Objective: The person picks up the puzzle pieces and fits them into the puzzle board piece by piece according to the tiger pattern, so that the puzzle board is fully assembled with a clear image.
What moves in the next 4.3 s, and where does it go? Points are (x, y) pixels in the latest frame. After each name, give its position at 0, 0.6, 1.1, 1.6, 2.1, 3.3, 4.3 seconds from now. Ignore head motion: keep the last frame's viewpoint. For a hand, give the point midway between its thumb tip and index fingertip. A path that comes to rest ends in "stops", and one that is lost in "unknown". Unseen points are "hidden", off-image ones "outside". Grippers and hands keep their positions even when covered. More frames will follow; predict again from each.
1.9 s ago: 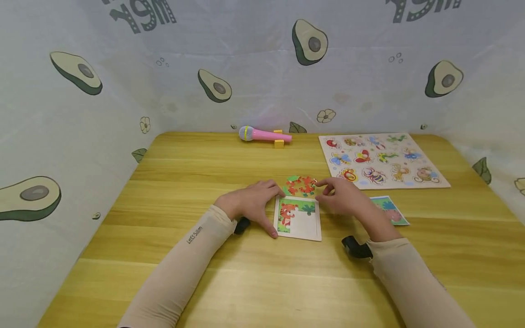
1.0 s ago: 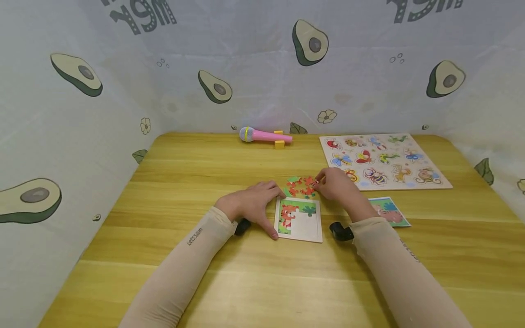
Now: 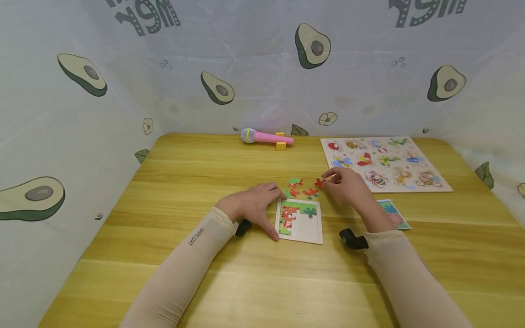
orange center puzzle piece: (319, 183) (321, 191) (310, 205) (301, 222) (298, 221) stops
right hand: (333, 182) (335, 187) (324, 199) (312, 215) stops

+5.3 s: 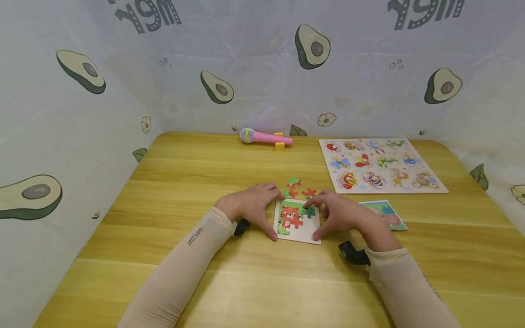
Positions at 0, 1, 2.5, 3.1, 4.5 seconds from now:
orange striped edge puzzle piece: (309, 192) (309, 192) (314, 191) (321, 187) (310, 217)
right hand: (317, 223) (324, 195) (331, 191) (330, 190) (323, 214)

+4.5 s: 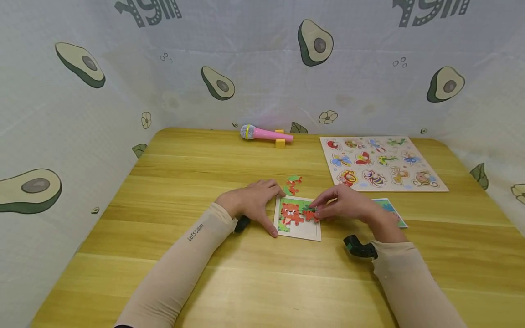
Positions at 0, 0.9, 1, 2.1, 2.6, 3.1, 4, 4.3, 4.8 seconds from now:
green and orange edge puzzle piece: (295, 179) (295, 179) (295, 179) (295, 179) (295, 179) (295, 179) (293, 178) (290, 175) (279, 172)

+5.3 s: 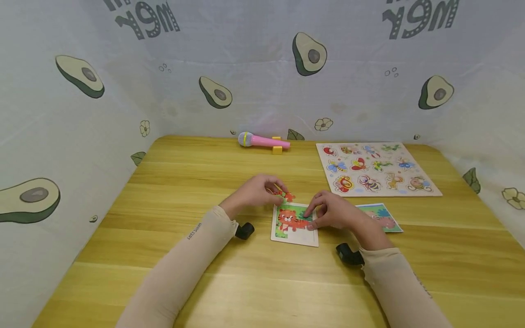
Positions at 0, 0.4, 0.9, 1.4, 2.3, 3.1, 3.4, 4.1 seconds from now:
green and orange edge puzzle piece: (281, 198) (293, 222) (300, 228) (298, 232) (296, 233) (294, 230) (292, 225) (292, 225)
left hand: (295, 199) (306, 229) (309, 232) (307, 237) (303, 237) (299, 233) (296, 229) (286, 215)
right hand: (317, 223) (317, 223) (317, 223) (318, 222) (317, 222) (313, 218) (312, 211) (295, 194)

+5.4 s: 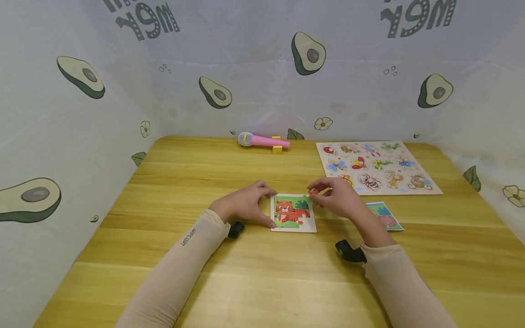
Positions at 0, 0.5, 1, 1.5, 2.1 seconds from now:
green and orange corner puzzle piece: (313, 192) (306, 215) (305, 216) stops
right hand: (319, 194) (316, 216) (316, 216) (313, 220) (313, 220)

